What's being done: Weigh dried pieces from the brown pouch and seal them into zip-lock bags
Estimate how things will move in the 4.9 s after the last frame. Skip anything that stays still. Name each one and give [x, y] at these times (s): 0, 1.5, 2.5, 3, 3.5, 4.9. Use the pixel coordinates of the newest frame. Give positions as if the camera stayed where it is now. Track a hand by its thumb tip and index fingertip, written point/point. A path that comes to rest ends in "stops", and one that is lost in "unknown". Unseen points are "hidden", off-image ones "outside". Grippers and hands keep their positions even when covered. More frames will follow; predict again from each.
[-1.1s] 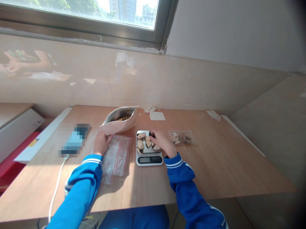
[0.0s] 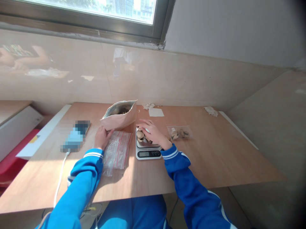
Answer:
brown paper pouch: [120, 116] [119, 116] [120, 116] [121, 116] [126, 120] [128, 128]
pale dried wedge: hidden [155, 142] [163, 142] [164, 146] [164, 146] hidden
right hand: [142, 129]/[136, 127] [153, 127]/[150, 127] [167, 143]/[163, 140] [170, 142]/[166, 137] [163, 139]/[163, 133] unknown

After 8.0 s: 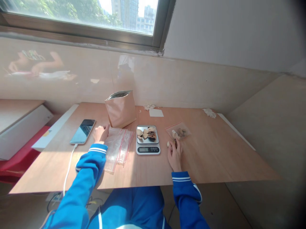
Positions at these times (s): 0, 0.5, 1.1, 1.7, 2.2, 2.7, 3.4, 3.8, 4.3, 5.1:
brown paper pouch: [121, 109] [121, 109] [121, 109] [128, 118] [130, 126] [130, 129] [129, 127] [127, 118] [127, 118] [122, 111]
left hand: [107, 125]/[108, 133] [105, 129]/[108, 132] [106, 122]/[97, 117] [118, 128]/[117, 122] [117, 131]/[119, 122] [118, 130]/[120, 122] [117, 131]/[119, 123] [117, 130]/[117, 125] [119, 129]/[116, 125] [116, 128]/[108, 119]
right hand: [170, 147]/[168, 141] [156, 144]/[154, 135] [154, 142]/[152, 137] [152, 138]/[148, 128] [135, 136]/[131, 137] unknown

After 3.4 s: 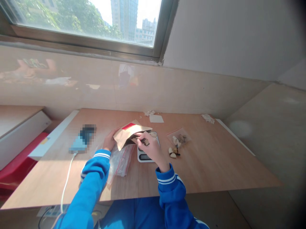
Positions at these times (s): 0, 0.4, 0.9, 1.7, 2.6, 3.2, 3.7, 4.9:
brown paper pouch: [130, 133] [127, 124] [127, 124] [123, 118] stops
dark-skinned dried piece: hidden hidden [164, 153] hidden [173, 158] [174, 162] [171, 160] [171, 160]
left hand: [118, 137]/[120, 129] [118, 136]/[117, 131] [120, 135]/[117, 131] [117, 135]/[108, 125] [113, 130]/[115, 135] [119, 139]/[118, 146] [126, 149]/[128, 151] [128, 153]/[130, 155]
right hand: [138, 140]/[140, 142] [160, 138]/[159, 137] [171, 146]/[167, 144] [167, 149]/[166, 145] [170, 155]/[169, 151] [167, 156]/[169, 161] [166, 155]/[163, 153] [155, 149]/[155, 139]

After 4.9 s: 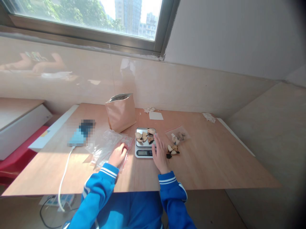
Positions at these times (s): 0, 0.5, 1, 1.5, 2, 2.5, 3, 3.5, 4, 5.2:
dark-skinned dried piece: [169, 156] [169, 156] [169, 156] [169, 156] [169, 156] [169, 156] [169, 156] [166, 156] [165, 153] [142, 143]
long pale dried slice: hidden hidden hidden hidden [160, 130] [168, 142] stops
left hand: [125, 148]/[127, 150] [125, 148]/[128, 150] [125, 148]/[127, 150] [126, 149]/[130, 142] [132, 152]/[136, 141] [132, 148]/[136, 137] [131, 147]/[137, 140] unknown
right hand: [153, 145]/[153, 136] [161, 151]/[162, 142] [163, 152]/[161, 145] [144, 142]/[143, 135] [163, 137]/[162, 133] [168, 154]/[167, 149] [163, 156]/[165, 151] [164, 156]/[164, 154] [164, 153]/[163, 151] [164, 160]/[160, 158]

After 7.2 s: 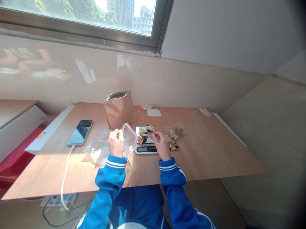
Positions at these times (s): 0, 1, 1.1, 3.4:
dark-skinned dried piece: [142, 140] [125, 139] [125, 140] hidden
right hand: [153, 134]/[153, 134] [149, 133]/[149, 130] [151, 128]/[149, 124] [133, 127]/[132, 122]

